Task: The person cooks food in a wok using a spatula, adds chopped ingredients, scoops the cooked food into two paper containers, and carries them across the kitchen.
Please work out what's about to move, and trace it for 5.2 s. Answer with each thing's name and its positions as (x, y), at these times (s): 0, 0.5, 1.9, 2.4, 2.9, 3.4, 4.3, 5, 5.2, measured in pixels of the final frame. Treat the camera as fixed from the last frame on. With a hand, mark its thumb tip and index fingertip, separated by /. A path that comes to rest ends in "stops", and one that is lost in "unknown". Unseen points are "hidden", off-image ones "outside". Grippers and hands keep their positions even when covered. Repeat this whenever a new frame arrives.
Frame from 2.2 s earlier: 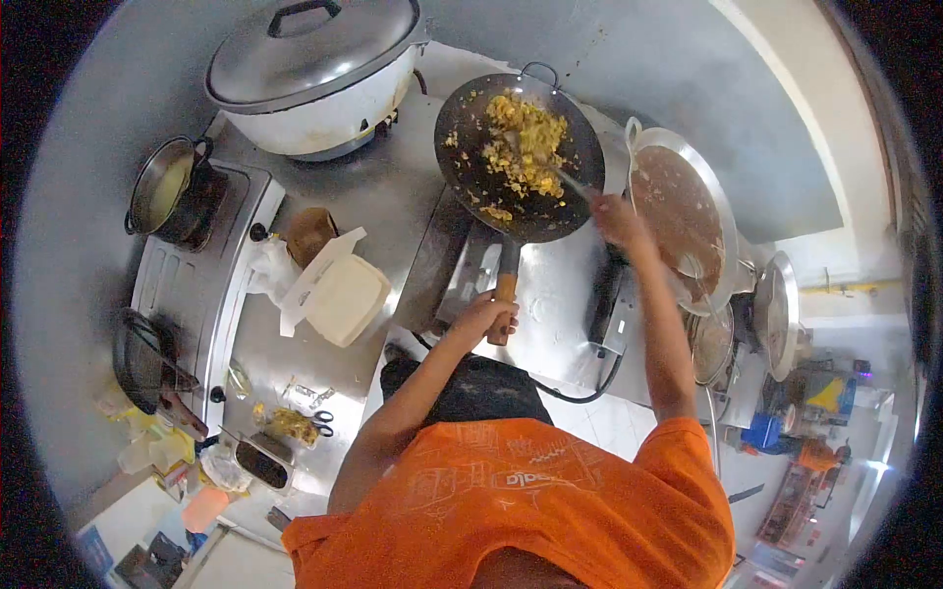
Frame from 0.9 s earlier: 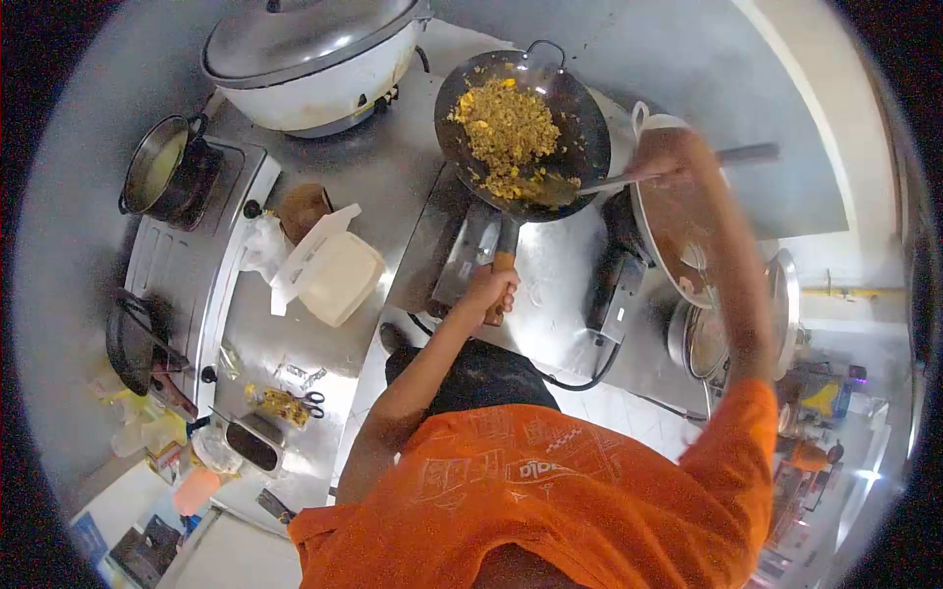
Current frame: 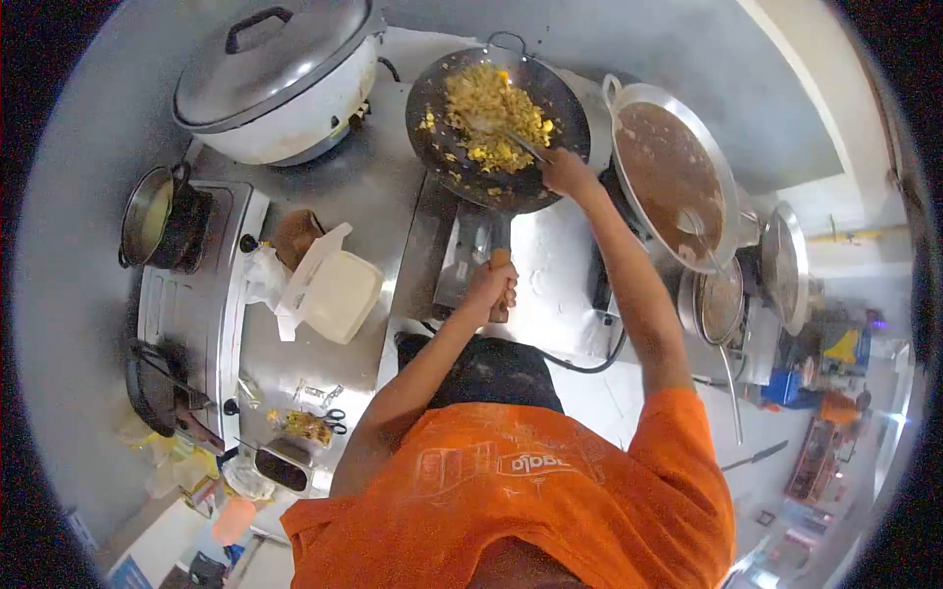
black wok with wooden handle: (498, 133) (497, 134) (499, 138) (489, 152) (479, 164) (490, 138) (496, 132) stops
long metal spatula: (542, 158) (589, 153) (552, 215) (561, 246) (603, 248) (612, 187) (593, 178) (565, 174) (545, 154)
left hand: (517, 274)/(511, 276) (518, 279)/(513, 280) (523, 269)/(512, 273) (498, 299)/(489, 309) (492, 357)/(486, 365) (503, 287)/(499, 291) (516, 278)/(513, 271) (329, 310)/(311, 323) (325, 312)/(318, 312)
right hand: (550, 172)/(540, 160) (567, 153)/(569, 148) (567, 216)/(561, 243) (573, 253)/(565, 286) (617, 280)/(592, 311) (626, 216)/(628, 214) (599, 185)/(590, 170) (571, 195)/(564, 180) (562, 180)/(557, 166)

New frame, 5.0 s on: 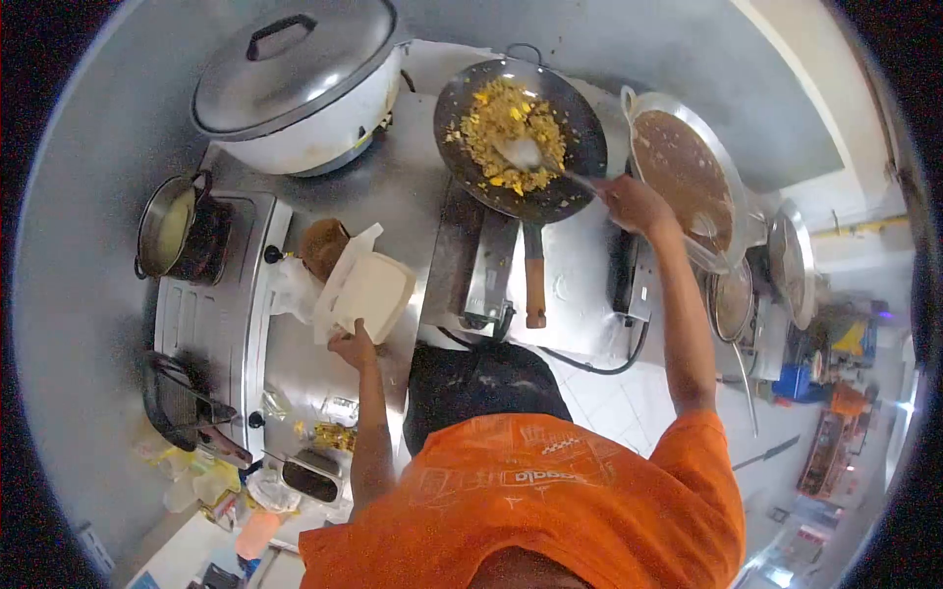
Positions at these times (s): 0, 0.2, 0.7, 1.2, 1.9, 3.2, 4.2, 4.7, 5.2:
long metal spatula: (592, 184) (569, 164) (627, 187) (548, 186) (601, 196) (565, 182) (647, 170) (595, 174) (563, 187)
white clamshell takeout box: (365, 290) (367, 287) (344, 326) (278, 403) (292, 402) stops
brown paper container: (324, 244) (324, 244) (324, 244) (324, 244) (331, 256) (361, 304) (360, 291) (374, 293) (353, 277)
left hand: (358, 319)/(339, 333) (352, 322)/(344, 322) (330, 363)/(324, 359) (314, 428)/(311, 430) (364, 266)/(345, 280) (392, 310)/(358, 295) (371, 302)/(338, 304) (358, 294)/(345, 295) (332, 264)/(324, 261)
right hand: (599, 204)/(591, 189) (587, 189)/(581, 176) (630, 183)/(625, 180) (556, 200)/(552, 181) (603, 192)/(594, 178) (576, 193)/(563, 173) (626, 173)/(628, 163) (590, 179)/(583, 167) (571, 191)/(559, 179)

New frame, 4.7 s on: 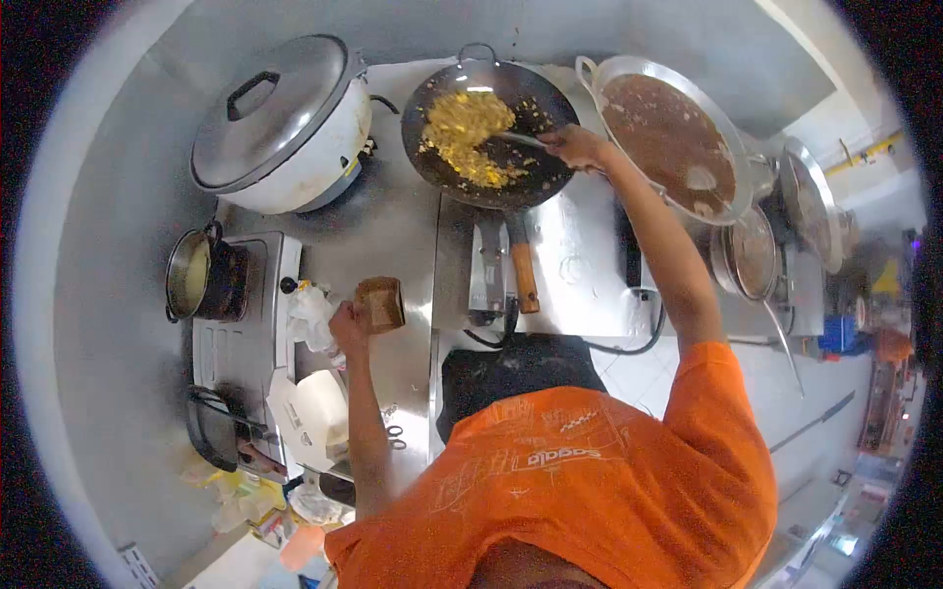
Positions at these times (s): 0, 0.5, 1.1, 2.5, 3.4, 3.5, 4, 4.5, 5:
long metal spatula: (560, 149) (532, 170) (548, 221) (572, 159) (575, 110) (607, 130) (575, 164) (543, 205) (587, 143)
brown paper container: (380, 305) (355, 293) (305, 261) (360, 367) stops
left hand: (364, 308)/(354, 311) (333, 284)/(328, 283) (281, 269)/(279, 262) (475, 331)/(469, 330) (491, 323)/(480, 328) (489, 324)/(477, 326) (533, 254)/(533, 261) (536, 263)/(532, 268) (535, 264)/(531, 269)
right hand: (554, 155)/(547, 146) (540, 172)/(528, 163) (561, 222)/(569, 255) (572, 164)/(554, 153) (594, 116)/(587, 108) (615, 126)/(602, 118) (575, 165)/(565, 161) (573, 233)/(567, 242) (584, 135)/(581, 126)

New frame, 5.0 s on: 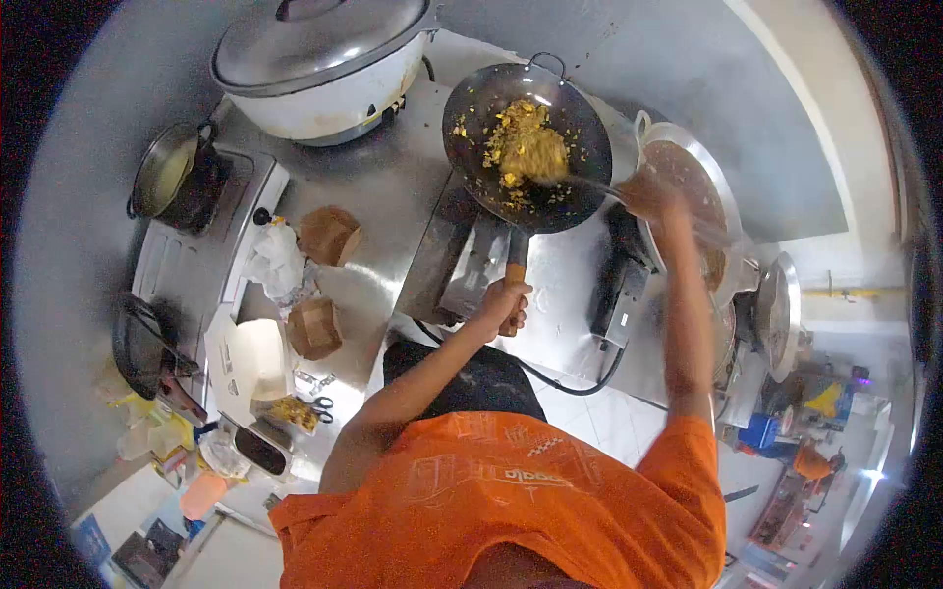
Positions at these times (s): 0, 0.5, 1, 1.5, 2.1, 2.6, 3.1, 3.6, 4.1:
long metal spatula: (619, 194) (561, 188) (585, 184) (640, 211) (572, 236) (613, 169) (570, 185) (644, 207) (616, 223)
brown paper container: (330, 236) (330, 236) (332, 239) (334, 233) (348, 266) (375, 247) (380, 233) (364, 252) (363, 221)
left hand: (530, 289)/(523, 292) (511, 283)/(513, 286) (360, 262)/(308, 260) (353, 255)/(300, 244) (371, 296)/(314, 275) (400, 279)/(333, 252) (403, 269)/(331, 246) (389, 288)/(323, 263) (388, 257)/(324, 226)
right hand: (621, 187)/(619, 176) (575, 200)/(568, 189) (599, 199)/(593, 187) (633, 197)/(636, 190) (590, 264)/(577, 268) (624, 186)/(629, 180) (583, 196)/(575, 187) (655, 213)/(653, 206) (614, 222)/(612, 213)

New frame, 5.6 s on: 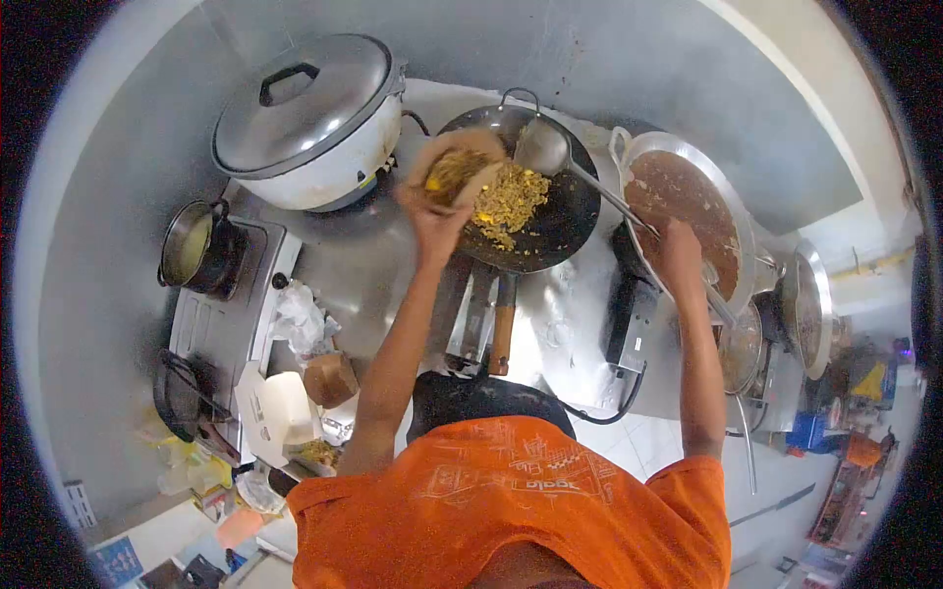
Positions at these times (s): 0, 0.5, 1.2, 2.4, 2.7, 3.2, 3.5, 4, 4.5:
long metal spatula: (622, 208) (588, 195) (633, 209) (641, 195) (631, 214) (639, 211) (605, 219) (636, 182) (643, 198)
brown paper container: (330, 378) (330, 378) (324, 377) (477, 158) (521, 152) (474, 153) (373, 208) (415, 164) (490, 149)
brown paper container: (455, 171) (350, 289) stops
left hand: (471, 204)/(423, 174) (374, 302)/(337, 301) (323, 400)/(318, 378) (485, 196)/(439, 150) (532, 183)/(489, 149) (491, 188)/(438, 155) (409, 238)/(347, 217) (431, 201)/(376, 169) (507, 177)/(460, 150)
right hand: (648, 234)/(648, 219) (589, 201)/(592, 198) (633, 197)/(637, 196) (664, 222)/(663, 204) (658, 253)/(648, 224) (657, 227)/(657, 214) (609, 214)/(607, 212) (660, 202)/(655, 187) (666, 251)/(664, 216)

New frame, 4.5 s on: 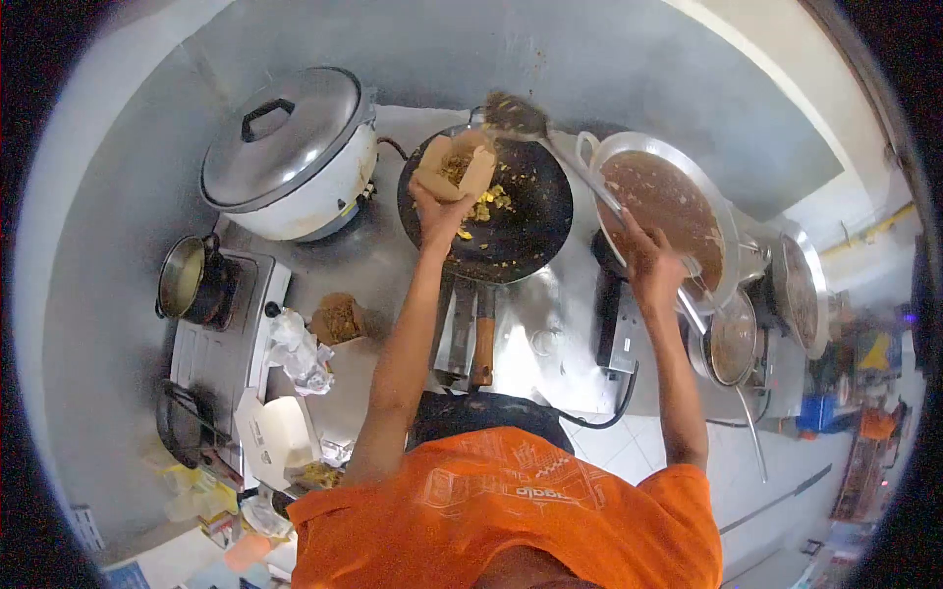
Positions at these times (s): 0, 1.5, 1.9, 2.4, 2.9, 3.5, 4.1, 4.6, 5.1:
long metal spatula: (604, 196) (585, 184) (587, 216) (556, 225) (526, 225) (445, 283) (396, 339) (562, 229) (510, 234)
brown paper container: (455, 166) (423, 190) (402, 224) (336, 398) (325, 390) (317, 392) (321, 390) (327, 382) (323, 378)
left hand: (473, 192)/(427, 171) (442, 215)/(392, 191) (426, 255)/(371, 236) (362, 412)/(321, 418) (349, 401)/(309, 408) (342, 402)/(303, 402) (339, 407)/(306, 402) (350, 398)/(312, 388) (349, 392)/(308, 382)
right hand: (634, 246)/(626, 211) (631, 216)/(623, 196) (624, 244)/(626, 230) (572, 228)/(560, 222) (551, 237)/(545, 224) (492, 308)/(490, 299) (426, 356)/(411, 343) (585, 233)/(586, 223) (535, 254)/(536, 245)

